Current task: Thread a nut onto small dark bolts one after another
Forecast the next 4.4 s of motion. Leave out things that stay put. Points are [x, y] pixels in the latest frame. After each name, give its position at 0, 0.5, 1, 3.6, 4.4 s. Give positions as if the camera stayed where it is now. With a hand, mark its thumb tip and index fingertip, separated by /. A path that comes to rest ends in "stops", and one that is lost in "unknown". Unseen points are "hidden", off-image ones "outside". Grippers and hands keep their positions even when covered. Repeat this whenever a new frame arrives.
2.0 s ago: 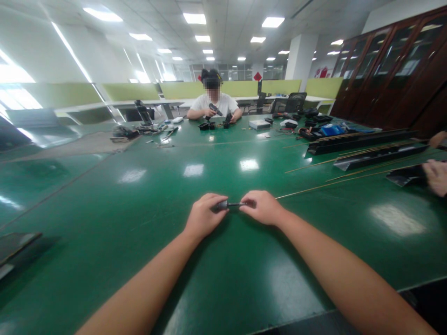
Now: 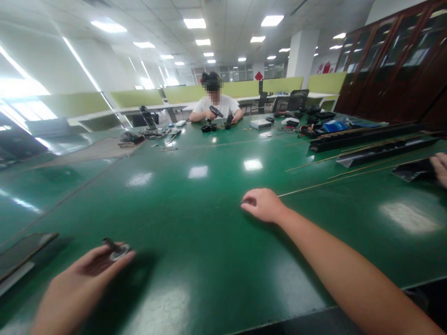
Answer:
dark bolt with a round metal nut: hidden hidden [14, 330] hidden [226, 201]

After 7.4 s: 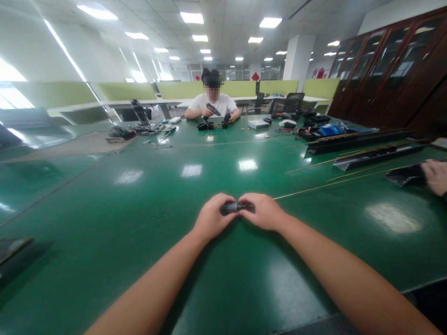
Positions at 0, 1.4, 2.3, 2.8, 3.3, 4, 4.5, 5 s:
left hand: [237, 211]/[235, 204] [235, 211]/[234, 204] [233, 211]/[233, 203] [234, 210]/[234, 203] [232, 210]/[233, 203] [231, 209]/[231, 201] [230, 208]/[229, 199] [229, 207]/[228, 199]

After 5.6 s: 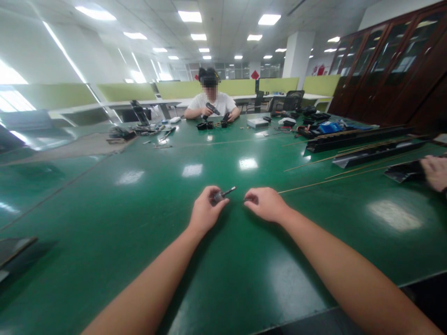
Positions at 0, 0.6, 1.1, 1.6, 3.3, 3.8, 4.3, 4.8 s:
dark bolt with a round metal nut: [221, 195] [165, 218] [117, 254] outside hidden hidden [123, 220] [217, 202]
left hand: [227, 200]/[221, 191] [175, 225]/[167, 216] unknown
right hand: [246, 203]/[246, 201] [246, 204]/[245, 201] [246, 204]/[245, 201] [245, 205]/[244, 203] [240, 212]/[240, 212] [241, 210]/[240, 210] [241, 209]/[240, 210] [239, 207]/[236, 202]

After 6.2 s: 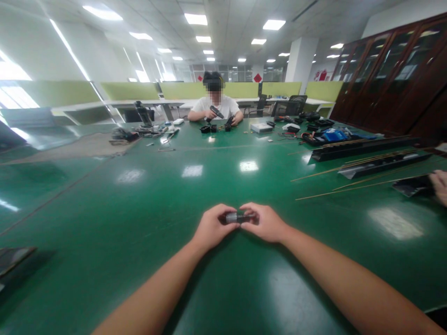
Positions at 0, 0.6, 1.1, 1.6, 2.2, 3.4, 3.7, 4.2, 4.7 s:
right hand: [243, 227]/[240, 211] [245, 224]/[239, 214] [244, 223]/[240, 215] [243, 222]/[239, 218] [243, 222]/[239, 220] [245, 223]/[242, 218] [244, 221]/[242, 217] [245, 219]/[244, 217] [246, 218]/[246, 215]

